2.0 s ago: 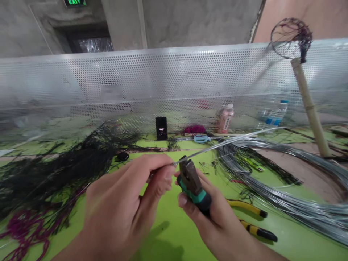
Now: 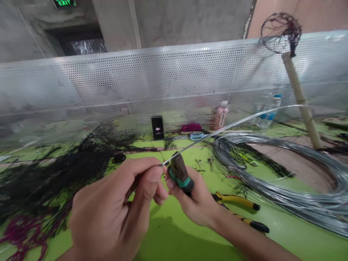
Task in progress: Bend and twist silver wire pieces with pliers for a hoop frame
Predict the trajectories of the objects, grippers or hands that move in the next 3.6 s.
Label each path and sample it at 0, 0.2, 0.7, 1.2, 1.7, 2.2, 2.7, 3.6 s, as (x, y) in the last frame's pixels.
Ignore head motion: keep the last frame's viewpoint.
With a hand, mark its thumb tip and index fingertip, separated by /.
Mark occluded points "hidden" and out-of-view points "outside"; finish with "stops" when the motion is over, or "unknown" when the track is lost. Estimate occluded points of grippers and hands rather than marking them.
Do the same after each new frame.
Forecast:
green-handled combination pliers: (182, 179) (179, 192) (190, 185) (190, 184) (189, 185) (186, 190) (184, 188) (184, 184)
pair of curved silver wires: (190, 146) (189, 145) (191, 151) (193, 152) (191, 149) (186, 146) (178, 143) (178, 142)
left hand: (155, 171)/(162, 173) (154, 167)/(160, 168) (160, 170)/(165, 169) (166, 176)/(166, 174) (163, 175)/(166, 174) (159, 173)/(162, 178) (158, 168)/(159, 174) (161, 168)/(164, 171)
right hand: (167, 182)/(169, 185) (165, 196)/(165, 194) (176, 185)/(173, 175) (183, 184)/(177, 171) (178, 186)/(174, 179) (174, 191)/(172, 188) (173, 189)/(175, 191) (177, 184)/(177, 183)

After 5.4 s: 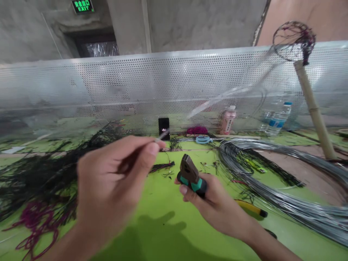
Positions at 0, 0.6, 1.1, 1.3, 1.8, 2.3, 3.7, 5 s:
green-handled combination pliers: (193, 181) (198, 185) (206, 184) (206, 184) (206, 184) (205, 183) (203, 184) (181, 192)
pair of curved silver wires: (188, 117) (200, 149) (204, 150) (203, 150) (203, 150) (200, 148) (200, 153) (184, 137)
left hand: (164, 152)/(169, 151) (185, 167)/(186, 181) (182, 171)/(184, 182) (184, 172)/(186, 178) (182, 171)/(181, 186) (182, 168)/(184, 171) (190, 169)/(190, 162) (171, 153)/(175, 158)
right hand: (182, 185)/(183, 189) (188, 189)/(183, 190) (192, 181)/(190, 173) (197, 179)/(195, 169) (196, 178)/(196, 170) (194, 180)/(194, 173) (189, 181)/(191, 179) (179, 201)/(191, 205)

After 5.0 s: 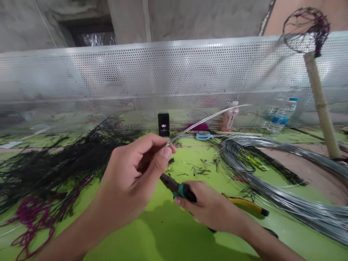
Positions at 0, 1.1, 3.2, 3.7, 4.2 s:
green-handled combination pliers: (179, 189) (190, 199) (190, 199) (190, 199) (228, 177)
pair of curved silver wires: (184, 133) (185, 216) (171, 167) (155, 106) (140, 76)
left hand: (169, 151)/(174, 156) (159, 225)/(167, 215) (148, 166)/(155, 164) (125, 91)/(124, 84) (168, 37)/(175, 36)
right hand: (177, 199)/(190, 203) (249, 150)/(244, 154) (235, 211)/(232, 199) (200, 211)/(197, 196) (235, 183)/(231, 172)

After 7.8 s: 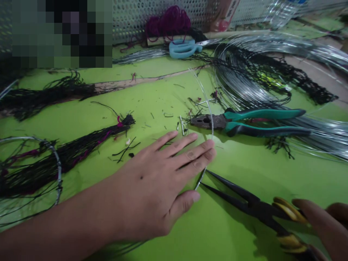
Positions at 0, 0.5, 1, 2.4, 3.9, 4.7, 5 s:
pair of curved silver wires: (201, 178) (202, 177) (213, 209) outside outside outside outside
left hand: (202, 192)/(216, 154) (205, 193)/(211, 151) (198, 222)/(200, 241) unknown

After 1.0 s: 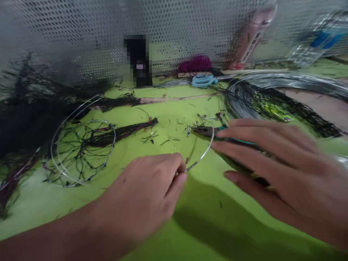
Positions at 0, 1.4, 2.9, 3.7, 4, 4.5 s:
pair of curved silver wires: (188, 169) (178, 203) (178, 200) (176, 202) (180, 200) (170, 186)
left hand: (178, 172)/(177, 182) (162, 212)/(178, 211) (167, 202)/(155, 220) (171, 205)/(180, 213) (171, 202)/(177, 212) (162, 192)/(168, 197)
right hand: (222, 175)/(207, 166) (187, 201)/(180, 209) (194, 198)/(191, 216) (199, 199)/(195, 212) (199, 197)/(197, 212) (234, 150)/(226, 148)

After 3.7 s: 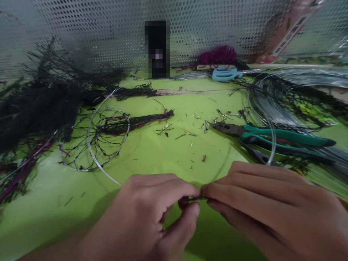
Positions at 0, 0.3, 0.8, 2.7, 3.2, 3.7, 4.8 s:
green-handled combination pliers: (262, 138) (262, 138) (262, 138) hidden hidden hidden (258, 239)
pair of curved silver wires: (197, 198) (202, 196) (191, 180) hidden hidden hidden hidden
left hand: (192, 201)/(202, 210) (194, 197)/(199, 209) (183, 185)/(187, 192) unknown
right hand: (227, 199)/(221, 212) (228, 197)/(223, 213) (283, 145)/(267, 142) unknown

